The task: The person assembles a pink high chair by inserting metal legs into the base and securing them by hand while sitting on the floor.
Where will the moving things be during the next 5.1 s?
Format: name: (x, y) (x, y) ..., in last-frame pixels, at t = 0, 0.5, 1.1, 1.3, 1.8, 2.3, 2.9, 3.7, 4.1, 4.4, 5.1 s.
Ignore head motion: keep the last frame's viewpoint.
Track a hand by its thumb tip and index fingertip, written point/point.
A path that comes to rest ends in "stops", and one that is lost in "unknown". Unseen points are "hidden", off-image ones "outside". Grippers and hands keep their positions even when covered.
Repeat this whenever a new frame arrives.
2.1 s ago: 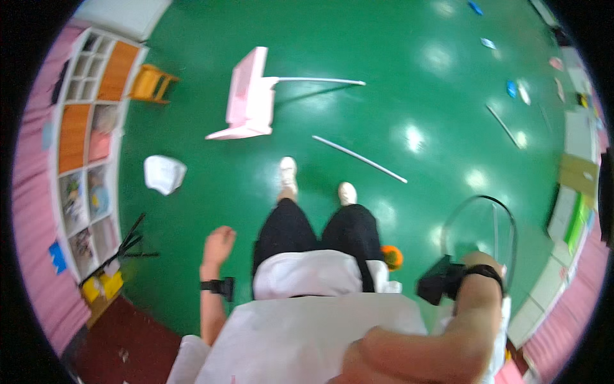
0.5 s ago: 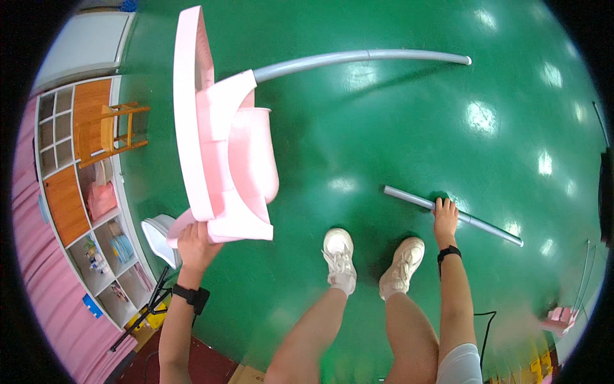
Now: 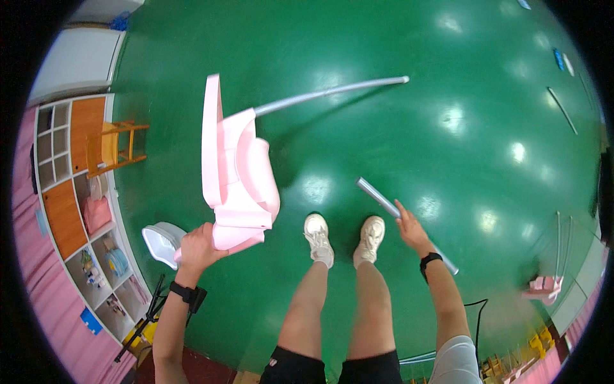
gray metal chair leg: (410, 226) (447, 279) (496, 342) (504, 347) hidden hidden hidden hidden hidden hidden hidden
left hand: (225, 248)/(210, 236) (243, 291)/(220, 275) (252, 363)/(227, 341) (237, 372)/(208, 346) outside outside outside outside outside stops
right hand: (398, 220)/(399, 203) (442, 282)/(444, 268) (437, 333)/(449, 307) (452, 339)/(465, 306) outside/(509, 364) outside/(529, 378) outside outside outside outside outside

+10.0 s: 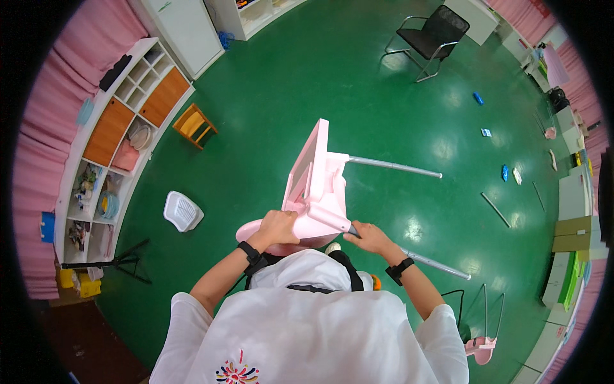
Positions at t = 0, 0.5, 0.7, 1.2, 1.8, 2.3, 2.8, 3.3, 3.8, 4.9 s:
pink high chair seat with tray: (317, 194) (321, 195) (321, 194) (329, 201) (369, 183) (423, 194) (459, 256) (453, 326) (444, 366) outside
gray metal chair leg: (411, 254) (412, 253) (410, 255) (412, 242) (456, 178) (482, 202) (484, 299) (457, 373) outside outside
left hand: (295, 238)/(291, 221) (301, 232)/(297, 217) (301, 231)/(298, 215) (313, 222)/(306, 201) (371, 169)/(365, 150) (433, 172)/(435, 163) (473, 256)/(479, 249) (468, 326)/(470, 316) (455, 368)/(459, 361) outside
right hand: (347, 237)/(357, 232) (364, 233)/(369, 233) (359, 235)/(366, 234) (374, 251)/(382, 242) (384, 296)/(386, 297) (396, 305)/(394, 308) (393, 334)/(390, 335) (386, 372)/(383, 372) outside outside

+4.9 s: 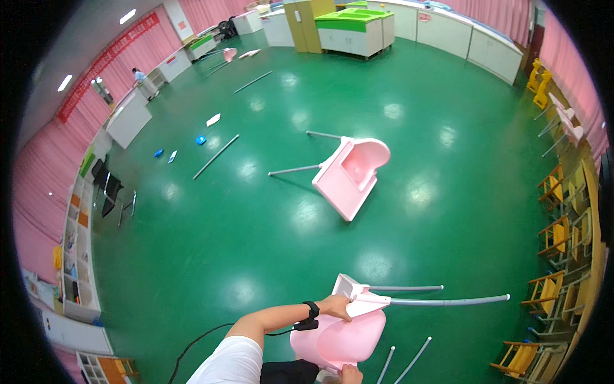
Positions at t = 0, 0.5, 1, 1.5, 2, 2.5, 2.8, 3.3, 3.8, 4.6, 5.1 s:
pink high chair seat with tray: (345, 328) (346, 342) (338, 347) (335, 362) (348, 370) (341, 371) (336, 366) (341, 373) (339, 375) stops
gray metal chair leg: (451, 302) (427, 274) (396, 276) (354, 292) (345, 301) (340, 306) (334, 307) (346, 331) (342, 347) (330, 350) (326, 350)
gray metal chair leg: (386, 366) (386, 366) (386, 366) (386, 366) (386, 366) (386, 366) (386, 366) (386, 366) (379, 381) (453, 364) (452, 332)
left hand: (348, 319)/(346, 306) (343, 325)/(332, 318) (330, 344)/(323, 334) (340, 378)/(334, 362) (323, 374)/(319, 364) (311, 377)/(309, 360) (311, 378)/(308, 360) (324, 380)/(326, 369) (326, 381)/(328, 371) stops
right hand: (339, 371)/(342, 371) (359, 378)/(364, 374) (355, 373)/(358, 373) (345, 367)/(346, 365) (325, 366)/(327, 362) outside outside outside outside outside (398, 378)/(401, 377)

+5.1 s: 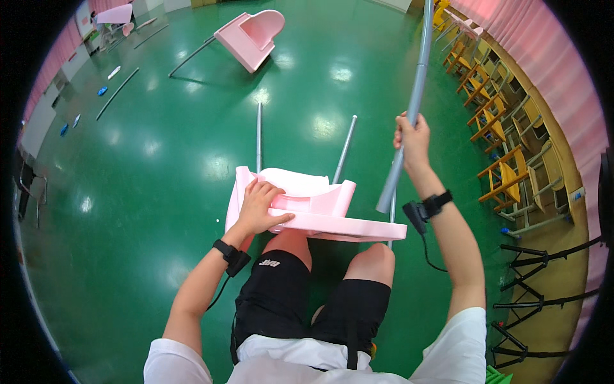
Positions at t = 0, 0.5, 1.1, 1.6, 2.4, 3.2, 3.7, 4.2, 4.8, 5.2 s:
gray metal chair leg: (259, 137) (256, 137) (263, 137) (270, 135) (278, 133) (280, 131) (284, 131) stops
gray metal chair leg: (418, 91) (398, 96) (377, 86) (375, 114) (370, 115) (370, 117) (369, 117) stops
right hand: (398, 118)/(402, 117) (379, 113)/(384, 113) (360, 115)/(366, 111) (356, 132)/(367, 139) (354, 152)/(364, 129) (354, 183)/(352, 173) (352, 184)/(352, 174) (352, 187)/(354, 175) (358, 166)/(358, 162) (361, 170)/(359, 169)

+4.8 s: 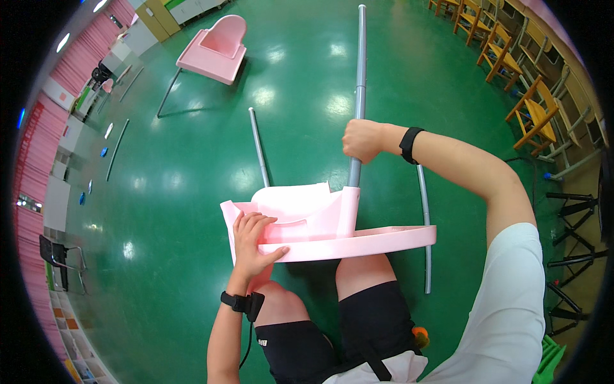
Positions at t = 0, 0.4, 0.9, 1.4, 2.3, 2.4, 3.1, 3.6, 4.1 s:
pink high chair seat with tray: (298, 222) (299, 223) (300, 223) (296, 223) (295, 231) (291, 235) (278, 258) stops
gray metal chair leg: (259, 147) (259, 149) (260, 152) (262, 151) (222, 175) (214, 181) (213, 215) stops
gray metal chair leg: (361, 94) (361, 97) (361, 98) (353, 99) (339, 100) (332, 105) (282, 121) (274, 121) (270, 123)
gray metal chair leg: (426, 212) (426, 212) (426, 212) (420, 208) hidden outside (188, 119) (188, 123) (202, 145)
right hand: (364, 155)/(362, 151) (366, 160)/(364, 159) (374, 142)/(365, 135) (418, 262)/(429, 261) (450, 68)/(458, 70) (357, 48)/(375, 47) (222, 157)/(226, 149) (229, 161)/(233, 156) (231, 170)/(242, 167)

